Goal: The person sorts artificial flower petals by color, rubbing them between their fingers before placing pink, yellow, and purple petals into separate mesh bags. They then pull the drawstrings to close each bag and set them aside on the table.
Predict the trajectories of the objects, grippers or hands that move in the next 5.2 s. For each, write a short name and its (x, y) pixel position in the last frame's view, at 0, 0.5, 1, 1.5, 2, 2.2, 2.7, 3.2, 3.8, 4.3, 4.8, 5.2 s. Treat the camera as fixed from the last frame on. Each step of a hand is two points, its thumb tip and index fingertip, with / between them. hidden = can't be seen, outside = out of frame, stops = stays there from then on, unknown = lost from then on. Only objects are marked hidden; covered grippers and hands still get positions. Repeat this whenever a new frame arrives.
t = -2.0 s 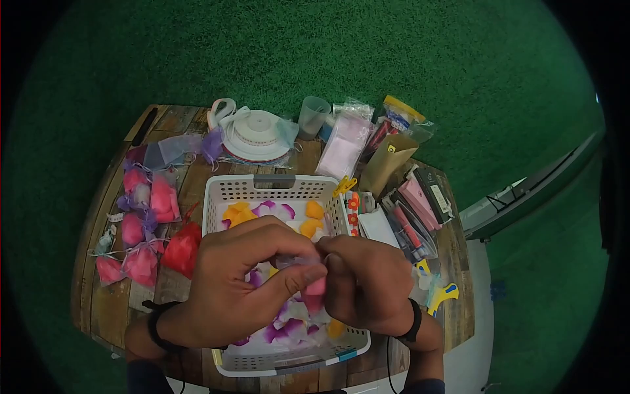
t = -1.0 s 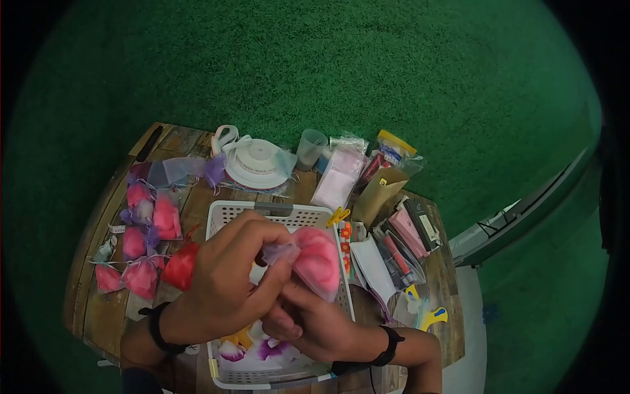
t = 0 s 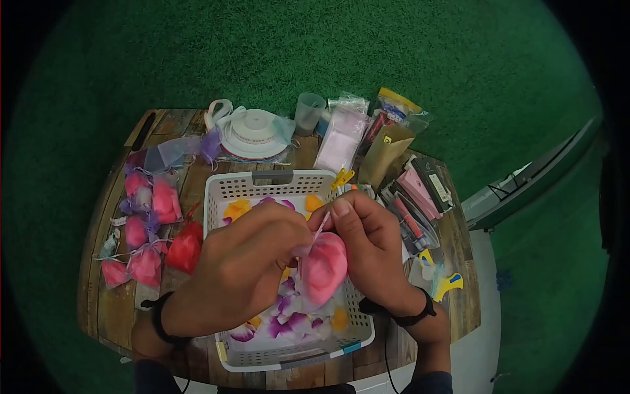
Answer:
lavender mesh bag of pink petals: (322, 266) (311, 243) (305, 234) (310, 270) (309, 277) (331, 267) (310, 289) (316, 289) (280, 260) (227, 261) (259, 322) (292, 319)
left hand: (288, 248)/(305, 242) (274, 224)/(274, 209) (273, 250)/(282, 237) (301, 247)/(303, 234) (303, 249)/(307, 239) (299, 251)/(304, 238) (299, 261)/(301, 253) (292, 263)/(296, 256) (262, 227)/(279, 215) (202, 211)/(218, 222) (239, 305)/(233, 302) (278, 316)/(266, 314)
right hand: (338, 206)/(318, 225) (278, 285)/(273, 290) (302, 280)/(304, 270) (342, 229)/(330, 237) (320, 243)/(321, 237) (302, 264)/(321, 238) (321, 250)/(325, 241) (348, 251)/(351, 239) (312, 257)/(322, 241) (245, 283)/(254, 275) (270, 282)/(271, 272) (283, 275)/(282, 272)

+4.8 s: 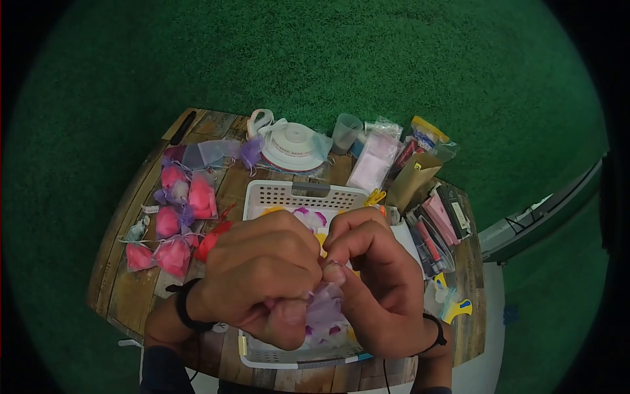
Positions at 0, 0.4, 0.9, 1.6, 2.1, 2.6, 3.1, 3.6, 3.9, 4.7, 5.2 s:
lavender mesh bag of pink petals: (317, 305) (366, 309) (401, 291) (389, 271) (386, 268) (382, 264) (378, 260) (414, 263) (415, 264) (396, 262) (400, 255)
left hand: (306, 288)/(301, 285) (324, 306)/(315, 303) (350, 300)/(337, 287) (355, 278)/(342, 269) (354, 271)/(347, 262) (346, 262)/(347, 255) (341, 264)/(356, 251) (356, 274)/(358, 260) (347, 268)/(356, 263) (349, 269)/(354, 261) (355, 268)/(360, 253)
right hand: (327, 273)/(331, 264) (335, 269)/(334, 268) (347, 276)/(356, 267) (374, 266)/(377, 253) (363, 268)/(360, 253) (364, 279)/(362, 256) (373, 257)/(357, 252) (384, 256)/(368, 260) (381, 259)/(370, 265) (363, 269)/(367, 259) (371, 264)/(381, 248)

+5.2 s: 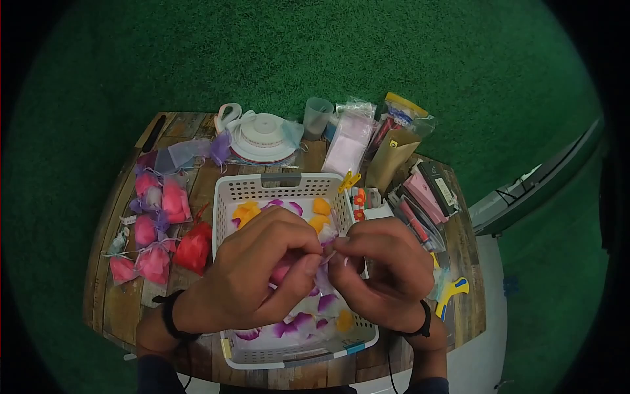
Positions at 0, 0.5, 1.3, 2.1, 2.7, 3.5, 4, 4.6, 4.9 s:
lavender mesh bag of pink petals: (285, 274) (292, 292) (259, 294) (153, 238) (187, 237) (248, 235) stops
stack of yellow petals: (321, 206) (321, 206) (321, 206) (321, 206) (321, 206) (321, 206) (327, 207) (335, 240) (359, 247)
left hand: (316, 264)/(317, 247) (307, 258)/(308, 247) (263, 231)/(262, 225) (164, 210)/(157, 205) (198, 255)/(201, 207) (307, 238)/(312, 220) (325, 227)/(322, 215) (343, 241)/(340, 232) (368, 254)/(360, 246)
right hand: (335, 258)/(340, 240) (327, 262)/(327, 251) (338, 268)/(337, 258) (451, 263)/(449, 248) (460, 254)/(455, 242) (432, 242)/(427, 233) (438, 244)/(432, 235) (405, 236)/(396, 238) (386, 254)/(377, 255)

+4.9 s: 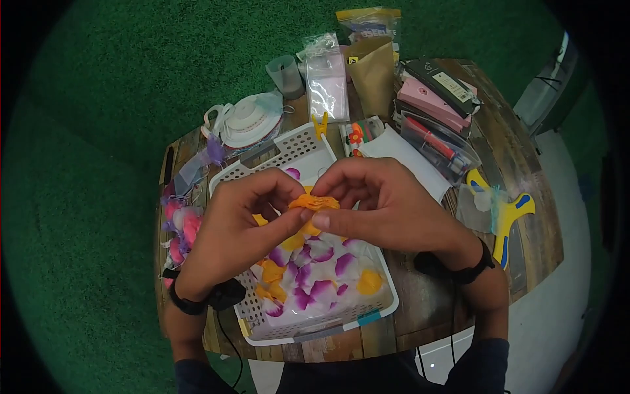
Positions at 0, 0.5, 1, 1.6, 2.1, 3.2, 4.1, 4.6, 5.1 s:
stack of yellow petals: (314, 203) (348, 153) (363, 130) (340, 160) (350, 149) (346, 217) (350, 168) (365, 150) (382, 135)
yellow petal: (310, 227) (310, 197) (300, 178) (331, 155) (344, 162) (340, 209) (346, 162) hidden hidden
yellow petal: (346, 225) (346, 225) (346, 225) (346, 225) (346, 225) (346, 225) (346, 225) (351, 228) (335, 175)
left hand: (307, 213)/(301, 205) (306, 186)/(298, 181) (293, 171)/(293, 171) (325, 157)/(327, 153) (339, 171)/(336, 151) (332, 214)/(338, 201) (328, 171)/(334, 169) (343, 227)/(335, 215) (323, 174)/(324, 172)
right hand: (323, 207)/(327, 210) (363, 149)/(358, 146) (378, 130)/(372, 135) (356, 161)/(352, 157) (370, 148)/(362, 145) (363, 212)/(342, 170) (356, 175)/(354, 156) (380, 151)/(378, 136) (398, 128)/(390, 119)

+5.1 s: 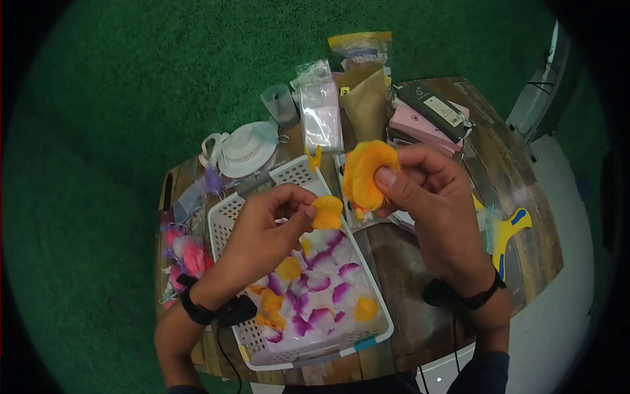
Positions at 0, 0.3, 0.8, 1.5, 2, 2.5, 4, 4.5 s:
stack of yellow petals: (370, 174) (343, 212) (342, 205) (334, 216) (336, 212) (319, 268) stops
yellow petal: (327, 212) (325, 187) (336, 204) (330, 233) hidden hidden hidden hidden
yellow petal: (288, 269) (288, 269) (288, 269) (288, 269) (295, 268) (305, 260) (310, 265) (310, 262)
left hand: (315, 212)/(317, 209) (312, 191)/(316, 186) (321, 212)/(325, 191) (309, 222)/(311, 208) (290, 263)/(290, 250) (275, 267)/(290, 260) (290, 285)/(313, 271) (297, 305)/(318, 273)
right hand: (384, 171)/(377, 160) (357, 217)/(357, 197) (355, 208)/(348, 192) (348, 220)/(342, 203) (352, 213)/(349, 196) (329, 257)/(328, 253) (325, 284)/(316, 261) (329, 268)/(314, 255)

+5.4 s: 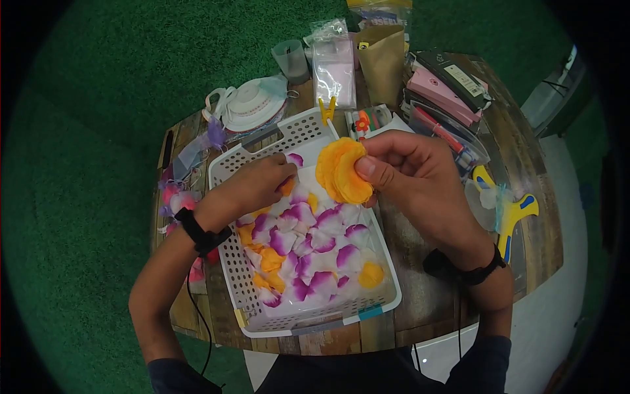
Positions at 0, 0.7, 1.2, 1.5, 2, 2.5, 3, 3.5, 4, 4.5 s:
stack of yellow petals: (345, 171) (345, 169) (353, 159) (352, 167) (275, 224) (218, 224) (175, 236) (156, 197) (158, 176) (130, 198)
yellow petal: hidden (275, 174) (268, 164) (260, 171) (232, 185) (202, 196) (171, 171) (158, 195) (168, 176) (141, 183)
left hand: (282, 191)/(291, 178) (268, 178)/(272, 161) (265, 166)/(267, 158) (255, 168)/(256, 164) (207, 189)/(218, 176) (171, 205)/(185, 191) (145, 185)/(155, 169) (142, 202)/(144, 181) (147, 190)/(156, 178) (123, 199)/(109, 188)
right hand: (362, 163)/(348, 158) (363, 160)/(351, 155) (373, 151)/(360, 146) (372, 157)/(363, 155) (284, 210)/(279, 200) (217, 216)/(217, 203) (172, 233)/(168, 211) (151, 186)/(156, 180) (157, 185)/(158, 175) (137, 201)/(136, 187)

